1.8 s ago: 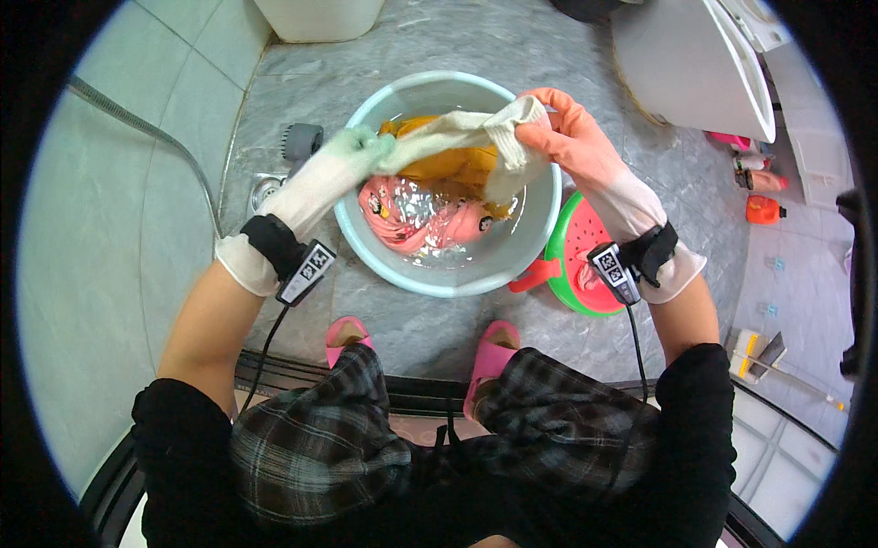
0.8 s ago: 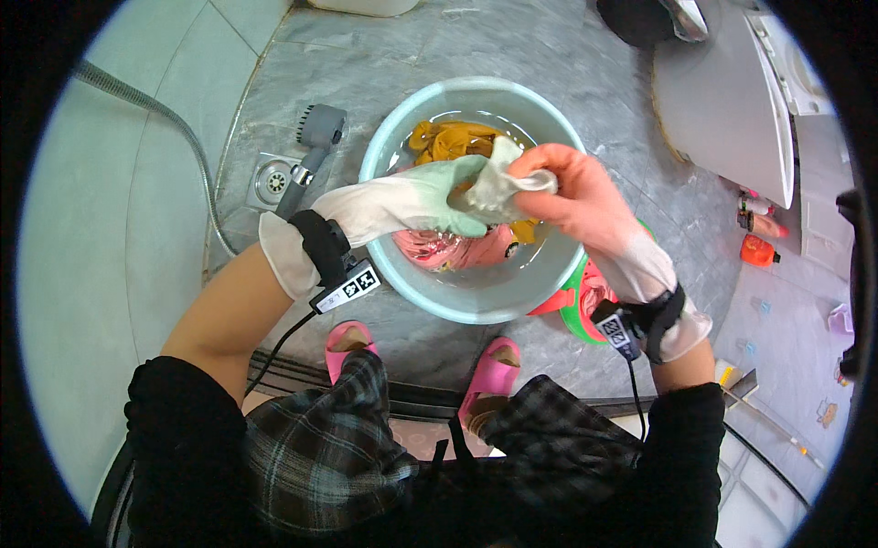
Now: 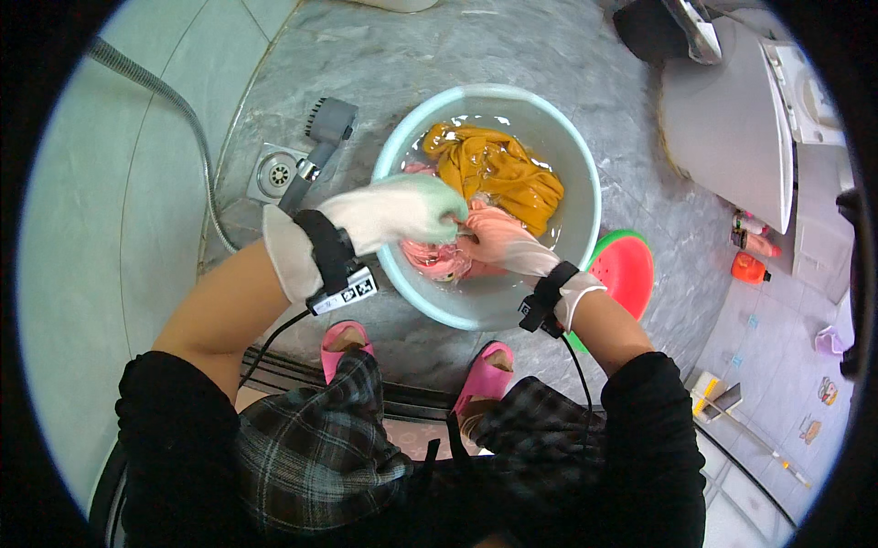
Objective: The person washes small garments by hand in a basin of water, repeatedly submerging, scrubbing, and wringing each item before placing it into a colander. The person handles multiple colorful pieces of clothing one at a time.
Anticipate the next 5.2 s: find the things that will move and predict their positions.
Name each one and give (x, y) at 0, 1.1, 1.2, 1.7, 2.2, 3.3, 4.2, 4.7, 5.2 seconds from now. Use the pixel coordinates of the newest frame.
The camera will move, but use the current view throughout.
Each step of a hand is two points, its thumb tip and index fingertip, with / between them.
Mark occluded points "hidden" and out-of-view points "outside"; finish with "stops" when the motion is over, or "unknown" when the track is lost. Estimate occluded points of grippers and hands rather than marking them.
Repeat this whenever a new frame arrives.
white sock: hidden (536, 210) (555, 203) (452, 223) (448, 234) (449, 234) (515, 199) (532, 183) (513, 196)
left hand: (446, 233)/(444, 223) (464, 203)/(492, 162) (469, 222)/(499, 181) (453, 195)/(467, 154) (451, 191)/(465, 151) (420, 263)/(409, 257) (491, 246)/(507, 190) (514, 183)/(521, 198) (520, 194)/(530, 190)
right hand: (463, 248)/(459, 228) (570, 224)/(554, 197) (591, 211)/(577, 183) (482, 241)/(470, 226) (470, 243)/(465, 232) (479, 252)/(467, 241) (551, 200)/(534, 169) (601, 183)/(597, 158) (557, 246)/(562, 185)

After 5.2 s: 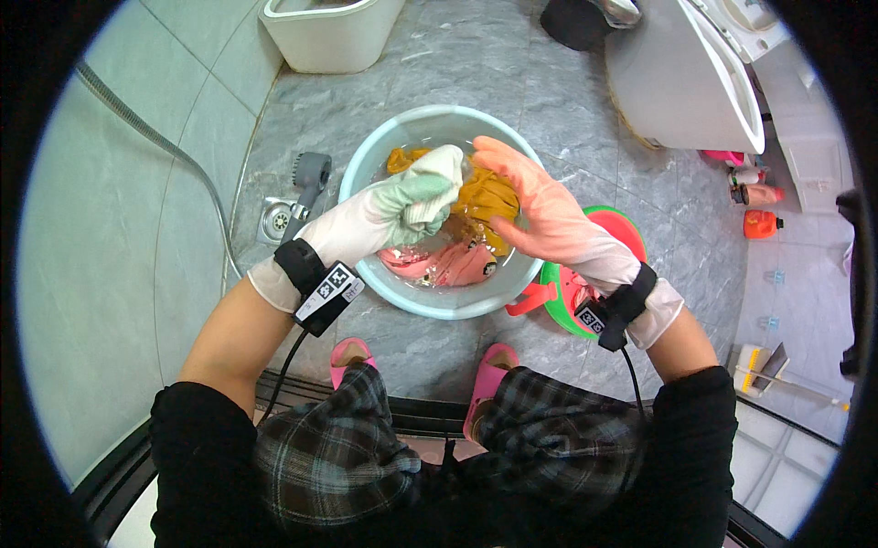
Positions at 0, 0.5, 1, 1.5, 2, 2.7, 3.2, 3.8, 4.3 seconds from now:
white sock: (438, 182) (446, 225) (470, 210) (463, 207) (416, 257) (433, 232) (443, 217) (461, 233) (438, 163)
left hand: (434, 176)/(458, 176) (476, 241)/(476, 233) (465, 203)/(467, 189) (447, 218)/(445, 208) (434, 262)/(443, 266) (455, 232)/(445, 225) (433, 207)/(426, 200) (446, 230)/(445, 216) (438, 165)/(448, 214)
right hand: (496, 218)/(472, 159) (468, 204)/(461, 185) (452, 235)/(449, 231) (457, 233)/(450, 208) (459, 261)/(418, 256) (465, 216)/(464, 208) (418, 238)/(418, 238) (460, 252)/(456, 249) (449, 238)/(433, 179)

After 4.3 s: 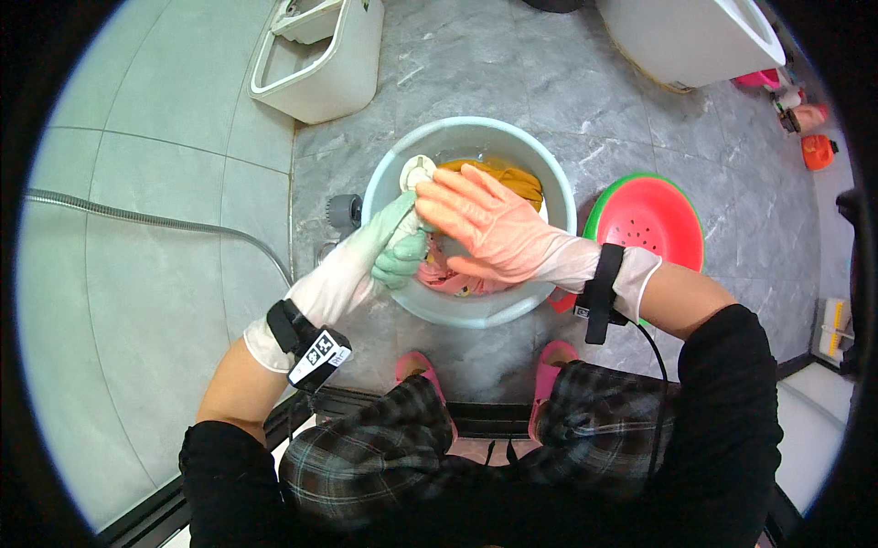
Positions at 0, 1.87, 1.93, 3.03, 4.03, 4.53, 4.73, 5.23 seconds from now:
white sock: (414, 192) (474, 210) (474, 212) (451, 234) (425, 273) (417, 208) (435, 234) (433, 269)
left hand: (415, 193)/(437, 237) (460, 204)/(447, 200) (458, 206)/(446, 202) (450, 252)/(439, 237) (449, 251)/(466, 248) (387, 196)/(441, 202) (415, 212)/(456, 224) (382, 219)/(412, 293)
right hand: (456, 255)/(418, 206) (448, 243)/(461, 243) (446, 251)/(462, 249) (444, 215)/(431, 217) (442, 275)/(396, 301) (446, 222)/(417, 223) (493, 226)/(477, 224) (426, 243)/(392, 228)

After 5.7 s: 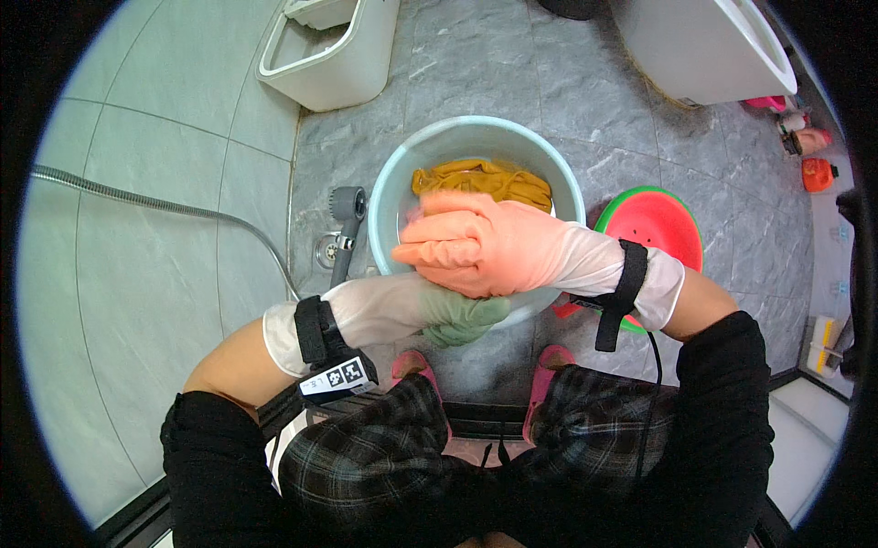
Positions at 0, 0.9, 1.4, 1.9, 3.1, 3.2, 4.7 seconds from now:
white sock: (466, 239) (493, 194) (506, 193) (509, 191) (621, 269) stops
pink cartoon-print garment: (413, 216) (413, 216) (413, 216) (413, 216) (413, 216) (413, 216) (470, 277)
left hand: (509, 296)/(472, 322) (468, 207)/(459, 191) (481, 195)/(482, 183) (483, 197)/(479, 181) (418, 221)/(400, 174) (417, 222)/(397, 174) (437, 247)/(423, 239)
right hand: (441, 268)/(421, 250) (457, 231)/(458, 233) (463, 240)/(510, 239) (464, 240)/(507, 236) (689, 219)/(675, 221) (690, 216)/(677, 218) (536, 255)/(530, 234)

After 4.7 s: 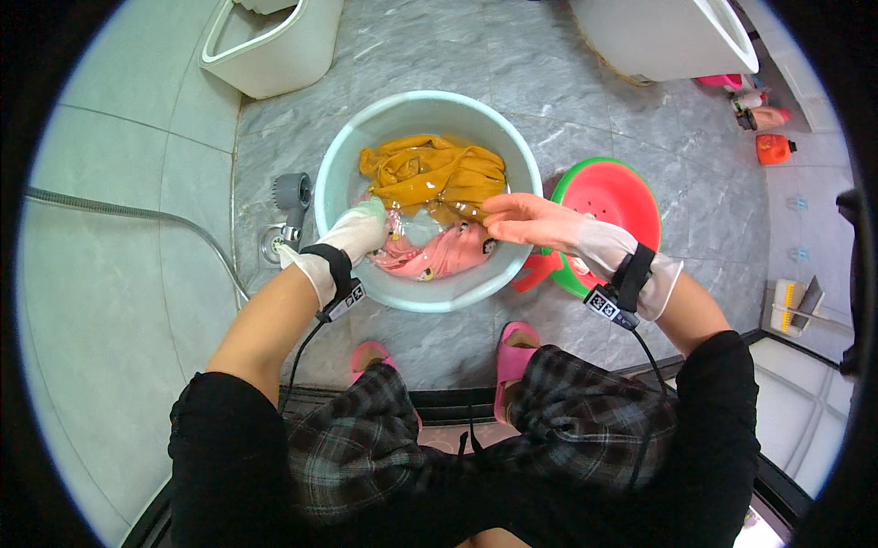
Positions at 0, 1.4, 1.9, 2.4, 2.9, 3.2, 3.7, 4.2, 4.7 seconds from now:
pink cartoon-print garment: (425, 256) (491, 20) (423, 180) (417, 227) (429, 230) (423, 241) (432, 231) (440, 213) (435, 208)
left hand: (388, 230)/(372, 223) (453, 218)/(454, 198) (407, 187)/(415, 173) (391, 238)/(364, 233) (394, 268)/(378, 249) (408, 286)/(441, 239) (436, 247)/(432, 224) (416, 227)/(417, 197) (422, 238)/(417, 207)

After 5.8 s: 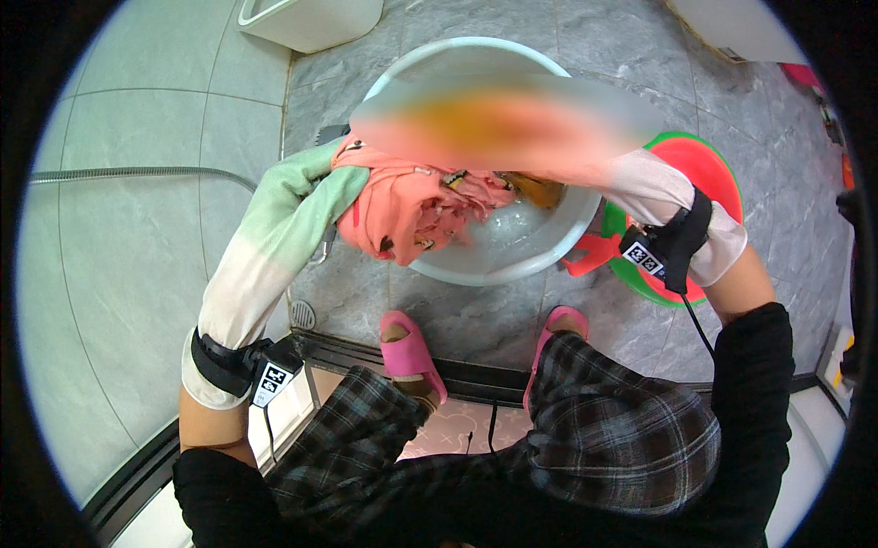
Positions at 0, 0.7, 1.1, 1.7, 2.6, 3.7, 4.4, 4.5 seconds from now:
pink cartoon-print garment: (412, 199) (473, 190) (471, 193) (475, 200) (447, 228) (437, 178) (441, 215) (442, 214)
left hand: (367, 176)/(385, 152) (444, 233)/(455, 174) (466, 219)/(449, 200) (503, 183)/(490, 154) (448, 243)/(470, 211) (408, 181)/(406, 164) (438, 235)/(436, 225) (443, 229)/(451, 206)
right hand: (485, 152)/(466, 120) (707, 135)/(697, 102) (729, 185)/(722, 159) (729, 220)/(721, 194) (709, 233)/(701, 207) (713, 227)/(705, 205) (720, 260)/(715, 238) (719, 264)/(714, 243)

